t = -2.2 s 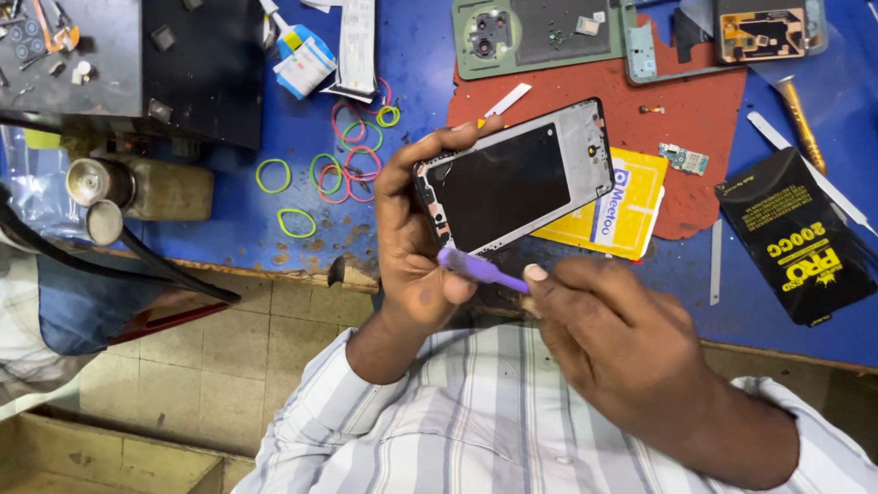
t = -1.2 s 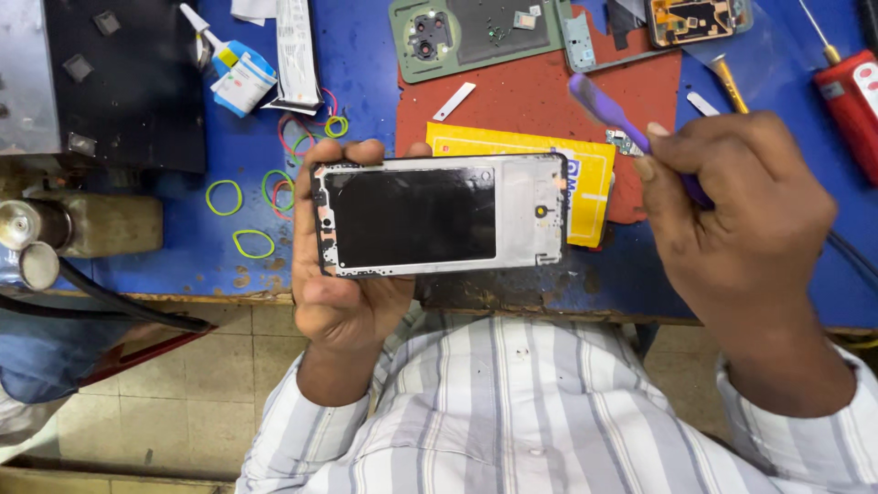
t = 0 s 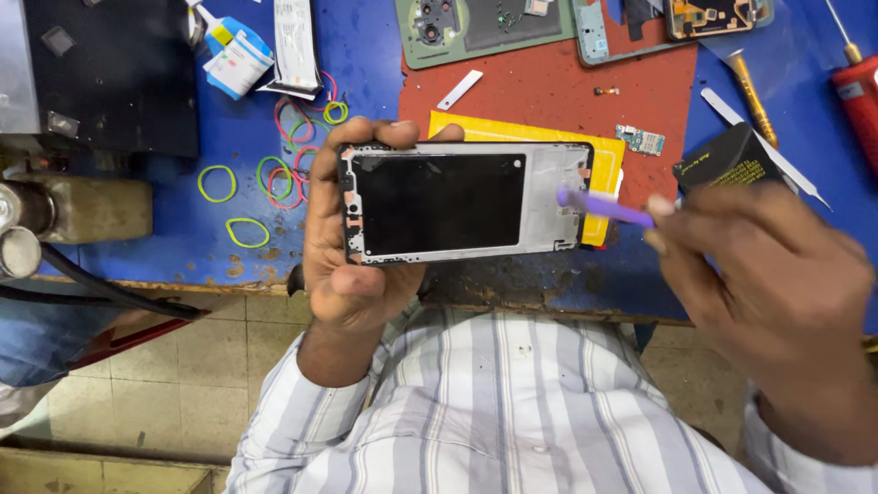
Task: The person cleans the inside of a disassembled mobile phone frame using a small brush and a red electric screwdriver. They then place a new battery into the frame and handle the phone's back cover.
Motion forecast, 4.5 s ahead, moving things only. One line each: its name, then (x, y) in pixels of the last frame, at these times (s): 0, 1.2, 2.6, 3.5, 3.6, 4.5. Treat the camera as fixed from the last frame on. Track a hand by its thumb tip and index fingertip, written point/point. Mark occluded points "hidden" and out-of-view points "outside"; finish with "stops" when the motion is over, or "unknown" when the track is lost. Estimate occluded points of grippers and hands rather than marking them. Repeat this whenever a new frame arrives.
disassembled phone frame with battery: (466, 200) (477, 231) (495, 262) (514, 252) (508, 241) (454, 197)
small purple brush: (638, 217) (431, 305) (489, 215) (523, 195) (530, 193) (700, 165)
left hand: (367, 273)/(361, 118) (394, 331)/(427, 163) (405, 314)/(470, 152) (430, 274)/(460, 127) (424, 273)/(440, 118) (352, 256)/(327, 106)
right hand: (652, 230)/(666, 218) (516, 311)/(506, 279) (560, 202)/(565, 182) (570, 209)/(569, 189) (574, 212)/(576, 193) (601, 262)/(667, 152)

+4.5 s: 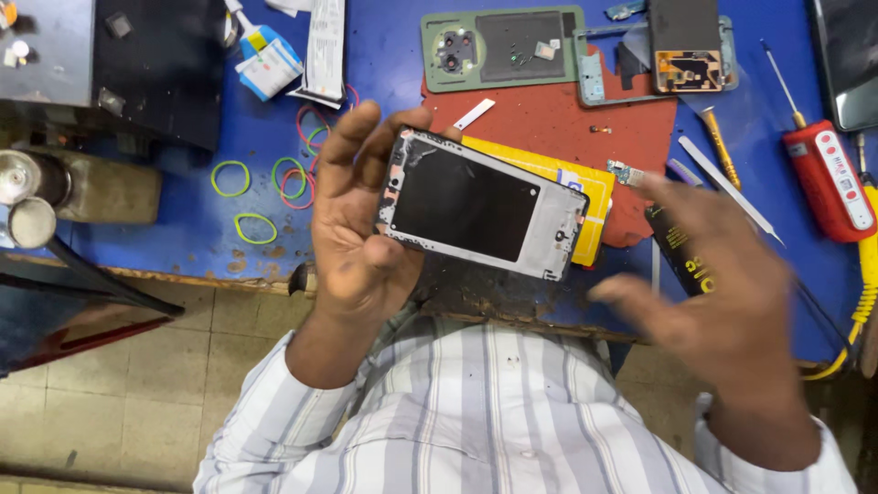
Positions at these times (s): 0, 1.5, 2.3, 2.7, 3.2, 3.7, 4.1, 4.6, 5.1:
disassembled phone frame with battery: (481, 204) (467, 178) (496, 197) (468, 190) (474, 229) (473, 236) (477, 239) (482, 242) (485, 241)
cracked black phone display panel: (685, 38) outside (642, 38) (793, 15) (668, 82) (681, 119) (688, 136) (685, 145) (677, 131)
left hand: (391, 248)/(370, 115) (460, 244)/(449, 149) (489, 254)/(483, 172) (478, 237)/(467, 164) (466, 205)/(458, 171) (455, 200)/(461, 178) (465, 207)/(468, 182) (478, 216)/(478, 190) (494, 223)/(484, 190)
right hand: (597, 277)/(660, 184) outside (672, 95)/(675, 48) (749, 101)/(801, 0) (645, 200)/(734, 67) (651, 232)/(748, 90) (661, 241)/(748, 102) (657, 241)/(739, 104) (650, 239)/(719, 108)

